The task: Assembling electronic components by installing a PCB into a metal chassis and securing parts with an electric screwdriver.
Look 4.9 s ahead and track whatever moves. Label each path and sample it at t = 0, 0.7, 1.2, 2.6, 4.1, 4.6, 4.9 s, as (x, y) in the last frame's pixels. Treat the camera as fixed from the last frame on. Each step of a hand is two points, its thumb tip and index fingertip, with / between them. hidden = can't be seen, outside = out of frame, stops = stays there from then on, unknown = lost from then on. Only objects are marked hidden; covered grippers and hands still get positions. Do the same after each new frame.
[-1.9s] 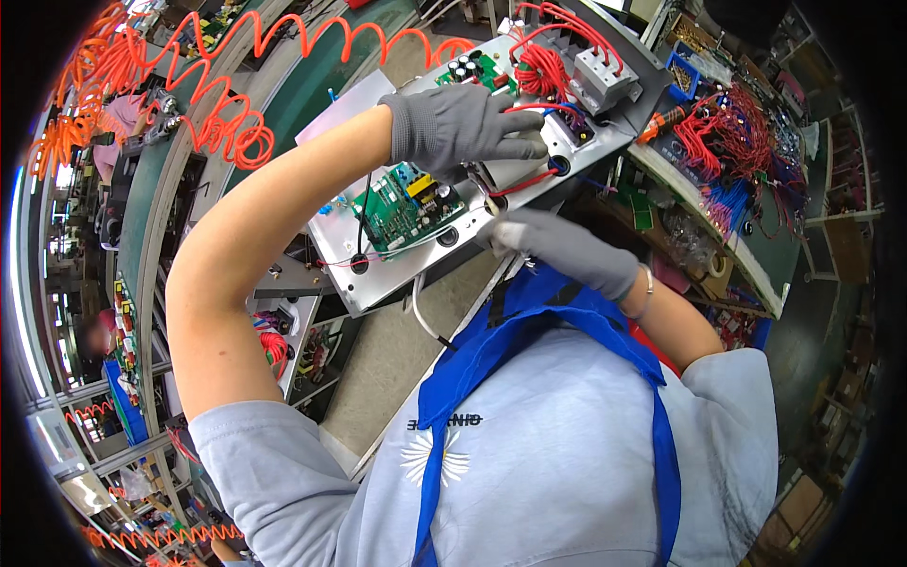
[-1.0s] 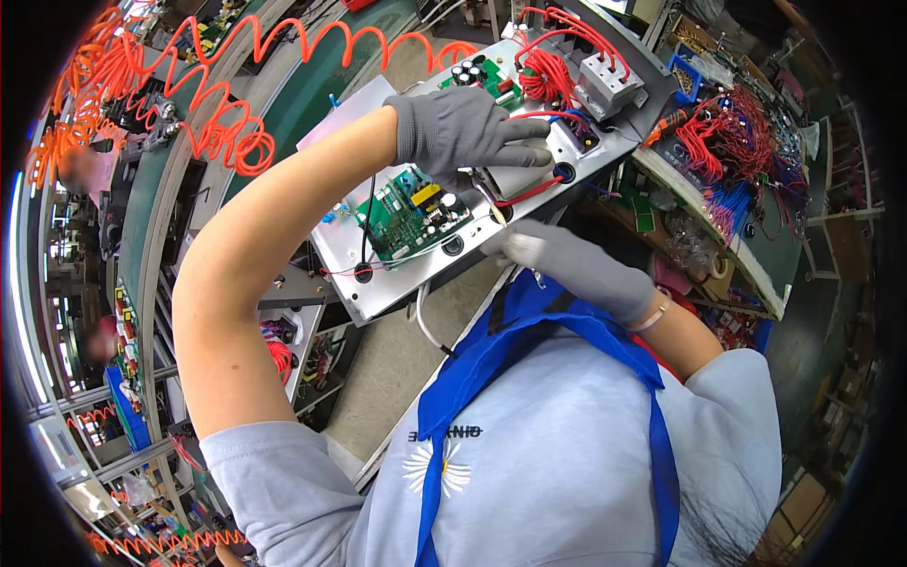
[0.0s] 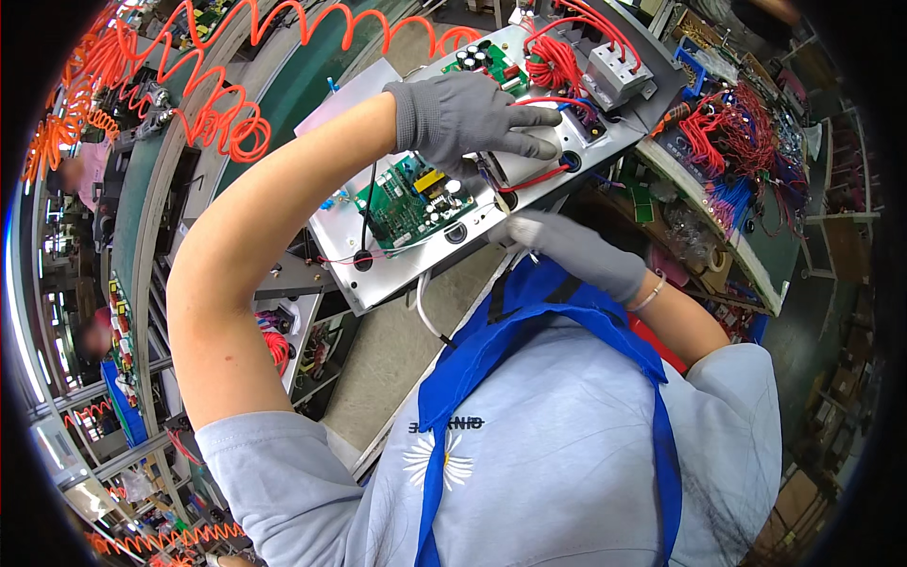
small metal wrench: (500, 203) (498, 204) (498, 200) (497, 197) (501, 165) (486, 156) (488, 175)
left hand: (468, 165)/(556, 151) (471, 165)/(556, 150) (473, 164)/(552, 145) (469, 166)/(549, 148) (512, 130)/(492, 141) (505, 126)/(500, 150) (507, 126)/(501, 134)
right hand: (504, 225)/(487, 238) (524, 222)/(494, 233) (521, 234)/(492, 246) (508, 256)/(489, 245) (549, 167)/(531, 159) (515, 157)/(504, 153) (526, 192)/(520, 175)

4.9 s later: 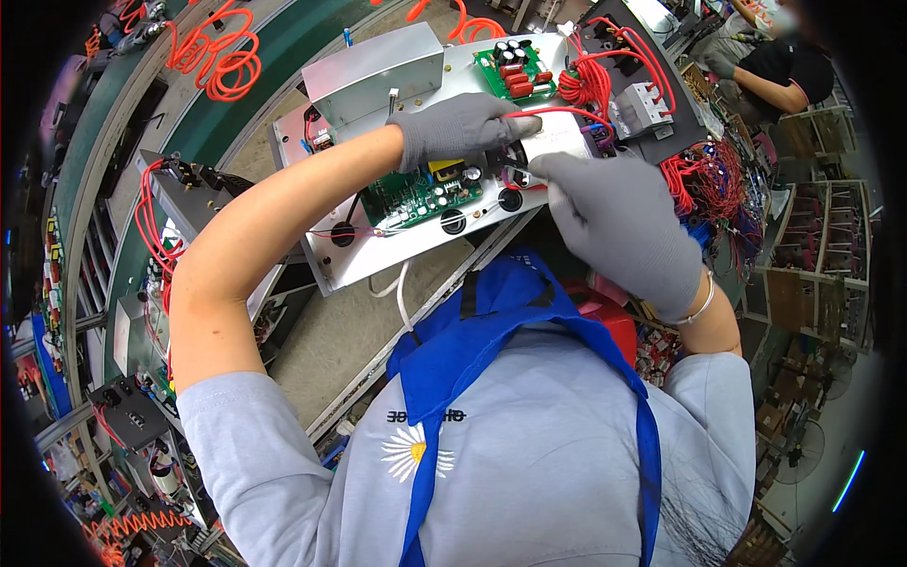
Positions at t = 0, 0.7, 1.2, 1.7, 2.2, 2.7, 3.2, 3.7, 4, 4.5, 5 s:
small metal wrench: (522, 169) (519, 185) (500, 272) (494, 328) hidden hidden hidden hidden hidden hidden hidden
green circuit board with red capacitors and yellow transformer: hidden hidden hidden (353, 481) (353, 481) (353, 481) (353, 481) (346, 473) (341, 482) (315, 478) (471, 346)
left hand: (544, 126)/(520, 131) (538, 125)/(512, 126) (553, 190)/(561, 134) (499, 344)/(473, 328) (355, 524)/(350, 516) (328, 511)/(323, 502) (371, 460)/(324, 475) (362, 471)/(321, 481) (354, 482)/(337, 484) (328, 492)/(298, 483) (475, 375)/(445, 343)
right hand: (559, 195)/(553, 177) (549, 233)/(534, 196) (547, 292)/(528, 276) (489, 312)/(469, 308) (455, 433)/(434, 420) (487, 407)/(465, 391) (506, 335)/(493, 324) (601, 309)/(600, 317) (602, 302)/(604, 307) (613, 333)/(620, 346) (603, 241)/(590, 249)

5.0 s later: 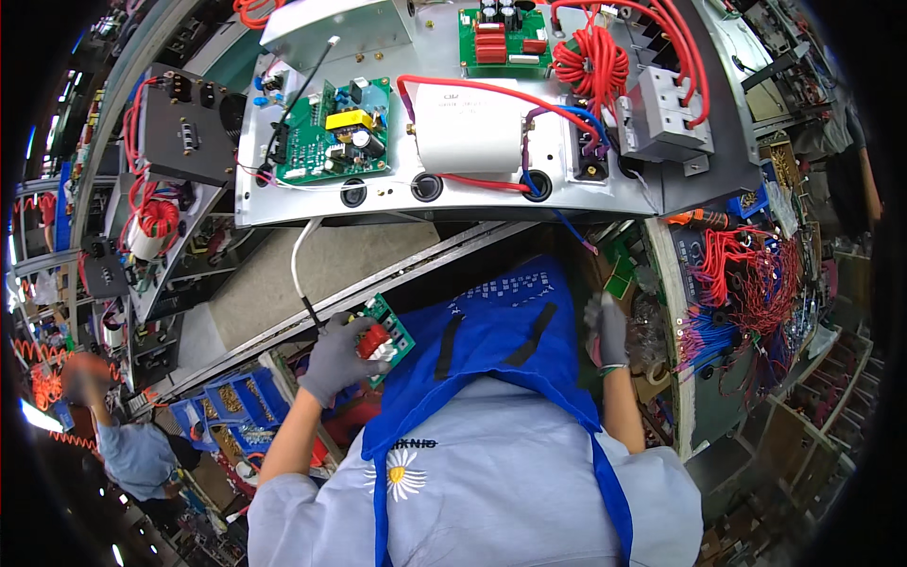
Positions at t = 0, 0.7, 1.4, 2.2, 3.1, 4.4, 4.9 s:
green circuit board with red capacitors and yellow transformer: (380, 337) (477, 325) (445, 371) (477, 277) (501, 236) (482, 203) (476, 182)
left hand: (384, 368)/(370, 323) (478, 340)/(430, 284) (430, 358)/(431, 317) (488, 256)/(446, 195) (468, 200)/(462, 172) (458, 216)/(437, 188) (477, 186)/(434, 172)
right hand: (609, 294)/(593, 297) (514, 302)/(493, 293) (509, 202)/(504, 176) (503, 224)/(495, 202) (538, 218)/(523, 187) (502, 173)/(519, 153) (520, 230)/(535, 194)

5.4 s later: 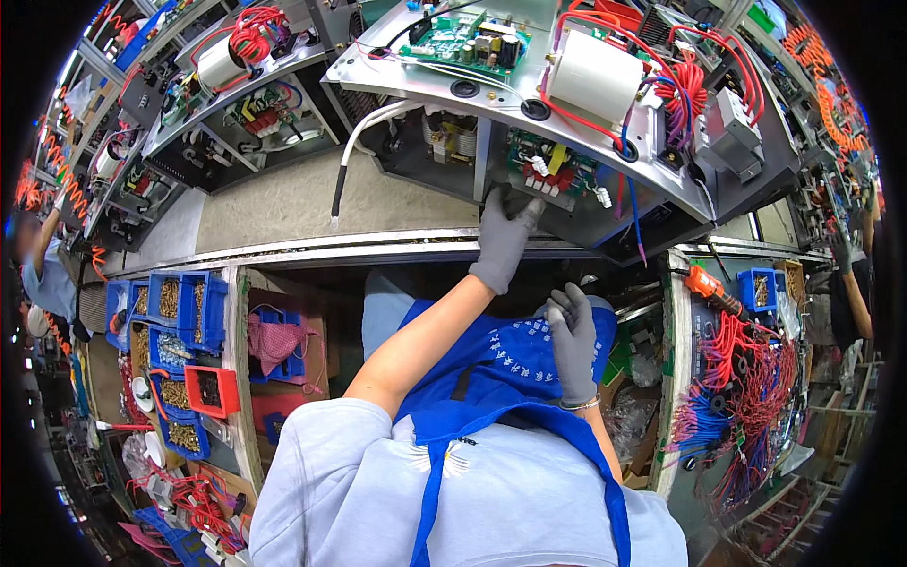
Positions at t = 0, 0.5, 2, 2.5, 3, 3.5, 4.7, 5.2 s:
white cable with black sleeve and ring lug: (349, 147) (400, 128) (401, 188) stops
white cable with black sleeve and ring lug: hidden hidden (484, 256) (481, 255) (452, 255) (458, 263) (408, 152) (460, 162)
left hand: (540, 202)/(517, 187) (408, 127)/(404, 133) (493, 214)/(492, 233) (511, 272)/(522, 290) (470, 253)/(490, 271) (473, 259)/(502, 280) (441, 151)/(451, 158) (449, 151)/(452, 153)
right hand: (554, 311)/(568, 286) (512, 300)/(522, 272) (532, 313)/(500, 302) (558, 345)/(550, 326) (550, 301)/(530, 276) (542, 310)/(529, 296) (524, 203)/(516, 199) (524, 185)/(519, 184)

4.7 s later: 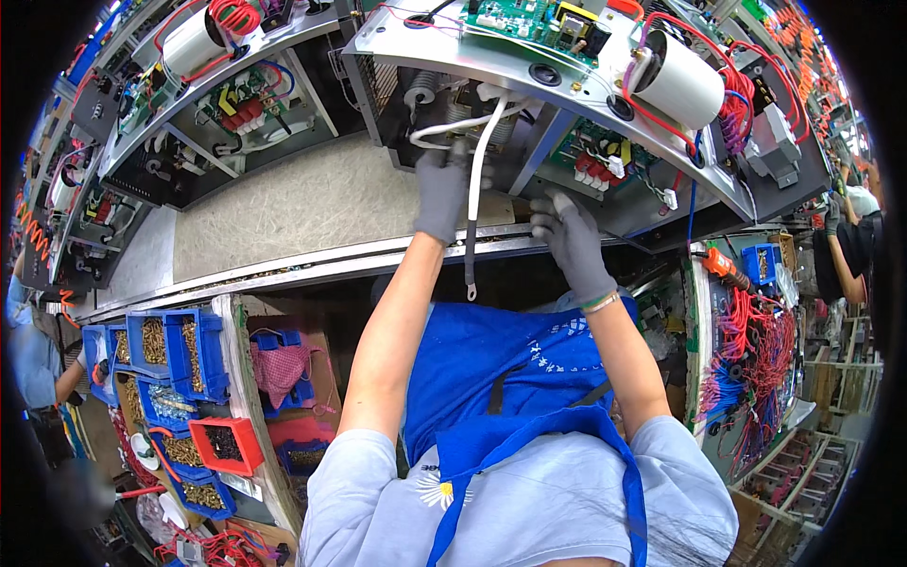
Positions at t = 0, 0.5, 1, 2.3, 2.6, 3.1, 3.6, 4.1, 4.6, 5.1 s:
white cable with black sleeve and ring lug: (473, 196) (473, 196) (473, 196) (476, 187) (583, 214) (517, 202) (507, 180) (524, 203) (508, 183) (456, 149)
white cable with black sleeve and ring lug: (424, 142) (488, 152) (546, 172) (560, 189) (564, 198) stops
left hand: (464, 140)/(473, 147) (477, 140)/(477, 142) (494, 144)/(474, 116) (434, 123)/(464, 135) (558, 127)/(568, 145) (522, 97)/(450, 68) (533, 109)/(474, 77) (534, 213)/(527, 230) (513, 198)/(515, 209) (466, 152)/(472, 150)
right hand: (560, 196)/(546, 190) (550, 175)/(544, 173) (594, 205)/(590, 200) (591, 222)/(594, 206) (589, 284)/(598, 256) (521, 206)/(479, 216) (484, 186)/(477, 207) (509, 289)/(524, 246) (544, 234)/(532, 222) (541, 174)/(531, 171)

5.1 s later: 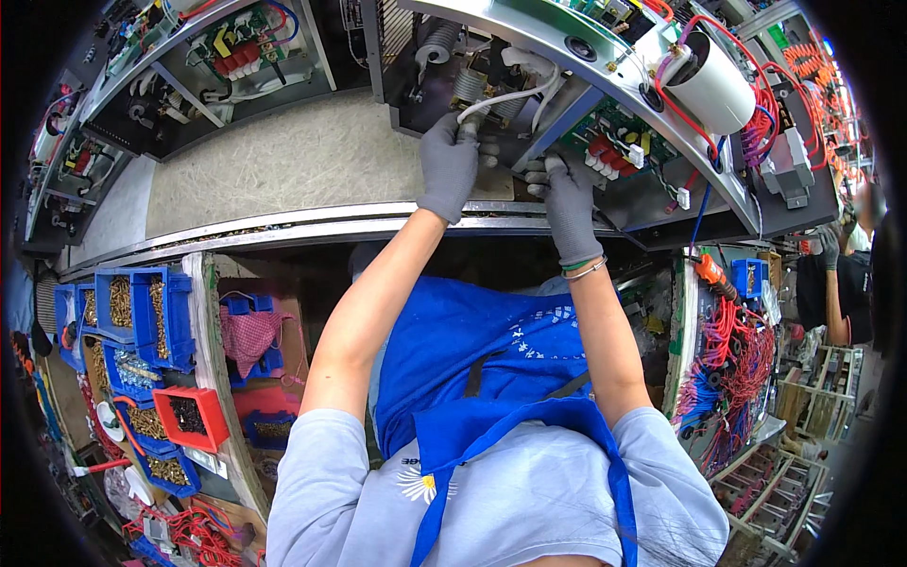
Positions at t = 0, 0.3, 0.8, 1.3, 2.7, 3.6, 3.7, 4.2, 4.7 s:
white cable with black sleeve and ring lug: (471, 112) (476, 99) (519, 164) stops
black ring coil with twisted red wire: hidden hidden hidden hidden (849, 361) (442, 146) (288, 138) (487, 255) (508, 284)
left hand: (475, 119)/(481, 118) (458, 120)/(450, 116) (453, 177)/(458, 187) (422, 198)/(429, 204) (734, 319)/(761, 265) (203, 243)/(228, 298) (210, 216)/(224, 218) (504, 290)/(516, 269) (424, 245)/(464, 259)
right hand: (550, 153)/(539, 149) (561, 183)/(550, 169) (729, 366)/(737, 359) (767, 429)/(764, 428) unknown

